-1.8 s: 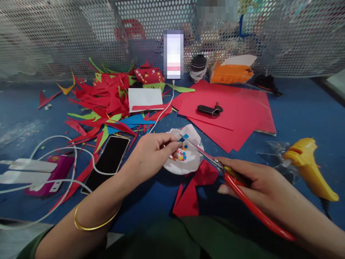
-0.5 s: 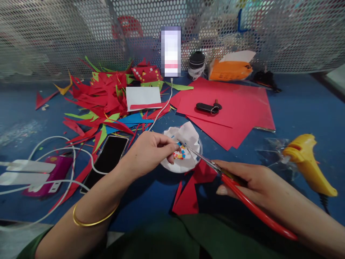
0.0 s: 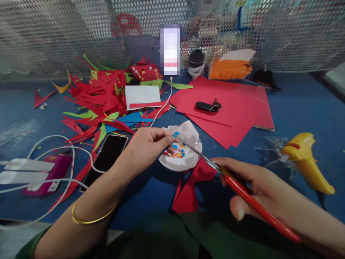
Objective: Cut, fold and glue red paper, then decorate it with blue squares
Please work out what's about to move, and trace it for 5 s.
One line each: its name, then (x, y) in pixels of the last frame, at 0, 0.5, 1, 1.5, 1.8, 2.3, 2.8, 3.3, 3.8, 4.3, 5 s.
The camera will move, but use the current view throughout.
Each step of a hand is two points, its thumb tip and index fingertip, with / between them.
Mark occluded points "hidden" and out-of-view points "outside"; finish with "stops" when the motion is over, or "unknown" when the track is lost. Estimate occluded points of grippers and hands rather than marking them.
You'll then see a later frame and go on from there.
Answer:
small blue paper strip: (176, 135) (177, 136) (179, 136) (179, 137) (179, 140) (178, 141) (178, 141) (176, 134) (177, 134) (178, 135) (179, 137)
right hand: (216, 202)/(203, 166) (211, 194)/(206, 172) (208, 186)/(204, 178) (209, 186)/(204, 178) (211, 184)/(204, 175) (212, 185)/(202, 172) (212, 186)/(200, 167) (213, 188)/(207, 168) (211, 189)/(205, 170) (209, 196)/(201, 167) (209, 187)/(205, 180)

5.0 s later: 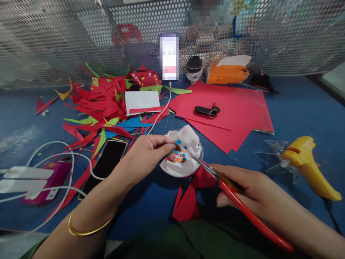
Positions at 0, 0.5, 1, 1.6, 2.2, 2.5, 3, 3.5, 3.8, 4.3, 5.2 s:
red and yellow handled scissors: (220, 178) (223, 178) (221, 179) (223, 171) (221, 173) (220, 176) (220, 177) (222, 177) (223, 177) (224, 174) (219, 175)
left hand: (178, 145)/(177, 160) (179, 145)/(177, 158) (177, 146)/(174, 158) (177, 142)/(177, 147) (178, 141)/(178, 146) (178, 143)/(179, 149) (179, 143)/(178, 150) (180, 144)/(178, 154) (179, 146)/(177, 154) (180, 145)/(178, 152) (178, 142)/(178, 150)
right hand: (210, 194)/(206, 187) (212, 193)/(203, 180) (213, 192)/(202, 179) (213, 199)/(207, 172) (210, 206)/(206, 173) (210, 194)/(207, 180) (210, 192)/(203, 181) (213, 188)/(206, 181) (213, 190)/(203, 173) (214, 189)/(206, 177) (208, 192)/(211, 187)

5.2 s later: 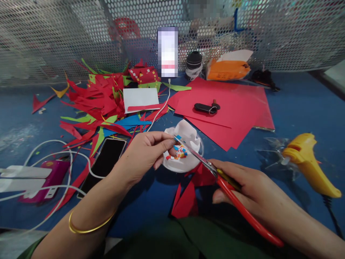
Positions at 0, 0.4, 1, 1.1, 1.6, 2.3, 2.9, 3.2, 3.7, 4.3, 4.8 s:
right hand: (207, 190)/(210, 185) (209, 189)/(204, 180) (208, 187)/(200, 175) (208, 187)/(200, 175) (209, 195)/(206, 168) (206, 192)/(204, 180) (208, 185)/(204, 178) (209, 186)/(205, 180) (211, 187)/(208, 185) (206, 196)/(208, 175) (208, 190)/(204, 178)

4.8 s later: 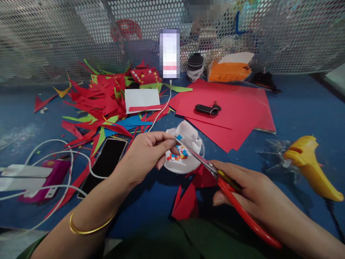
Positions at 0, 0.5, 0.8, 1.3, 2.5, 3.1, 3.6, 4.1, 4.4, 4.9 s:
left hand: (177, 141)/(178, 147) (177, 137)/(177, 150) (179, 141)/(178, 148) (179, 141)/(178, 148) (178, 138)/(179, 147) (177, 136)/(176, 145) (179, 141)/(177, 145) (180, 140)/(178, 146) (177, 138)/(176, 140) (178, 137)/(176, 139)
right hand: (209, 192)/(205, 180) (211, 189)/(208, 183) (212, 187)/(208, 182) (212, 189)/(208, 182) (208, 193)/(205, 183) (209, 191)/(207, 185) (210, 192)/(210, 189) (210, 191)/(208, 176) (208, 199)/(205, 171) (207, 196)/(205, 168)

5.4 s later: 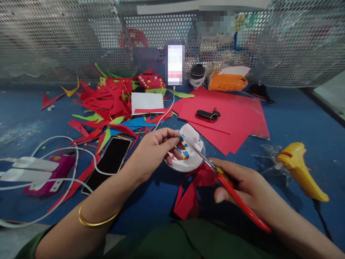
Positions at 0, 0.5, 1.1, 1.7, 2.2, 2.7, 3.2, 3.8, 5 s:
red and yellow handled scissors: (218, 172) (219, 173) (219, 173) (222, 174) (220, 175) (223, 162) (231, 149) (227, 152) (224, 156)
small blue paper strip: (182, 137) (183, 137) (182, 138) (182, 137) (182, 138) (192, 128) (191, 132) hidden hidden
left hand: (185, 138)/(182, 140) (185, 136)/(182, 143) (184, 139)/(182, 145) (185, 137)/(183, 146) (184, 139)/(182, 147) (190, 126)/(191, 132) (193, 133)/(192, 139) (170, 123)/(162, 133) (160, 120)/(161, 122)
right hand: (207, 191)/(199, 166) (208, 188)/(198, 172) (207, 189)/(198, 171) (210, 189)/(198, 171) (209, 189)/(201, 178) (212, 171)/(205, 158) (223, 156)/(213, 147) (220, 161)/(211, 151) (211, 165)/(209, 154)

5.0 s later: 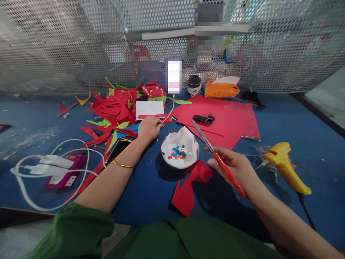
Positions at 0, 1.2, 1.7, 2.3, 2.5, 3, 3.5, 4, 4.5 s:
red and yellow handled scissors: (215, 153) (213, 155) (218, 152) (211, 145) (210, 146) (211, 146) (212, 150) stops
white paper-lined bowl of colored bits: (180, 149) (180, 149) (180, 149) (183, 151) (182, 148) (176, 143) stops
left hand: (161, 124)/(162, 126) (156, 137)/(155, 139) (172, 136)/(172, 140) (183, 174)/(179, 164) (178, 166)/(178, 164) (168, 156)/(169, 154) (199, 178)/(192, 173) (193, 176)/(192, 176) (194, 178)/(189, 181)
right hand: (203, 161)/(203, 152) (203, 161)/(204, 152) (207, 157)/(208, 150) (210, 150)/(211, 142) (211, 149)/(212, 144) (213, 149)/(216, 146) (209, 152)/(207, 150) (202, 169)/(200, 162) (280, 161)/(294, 155)

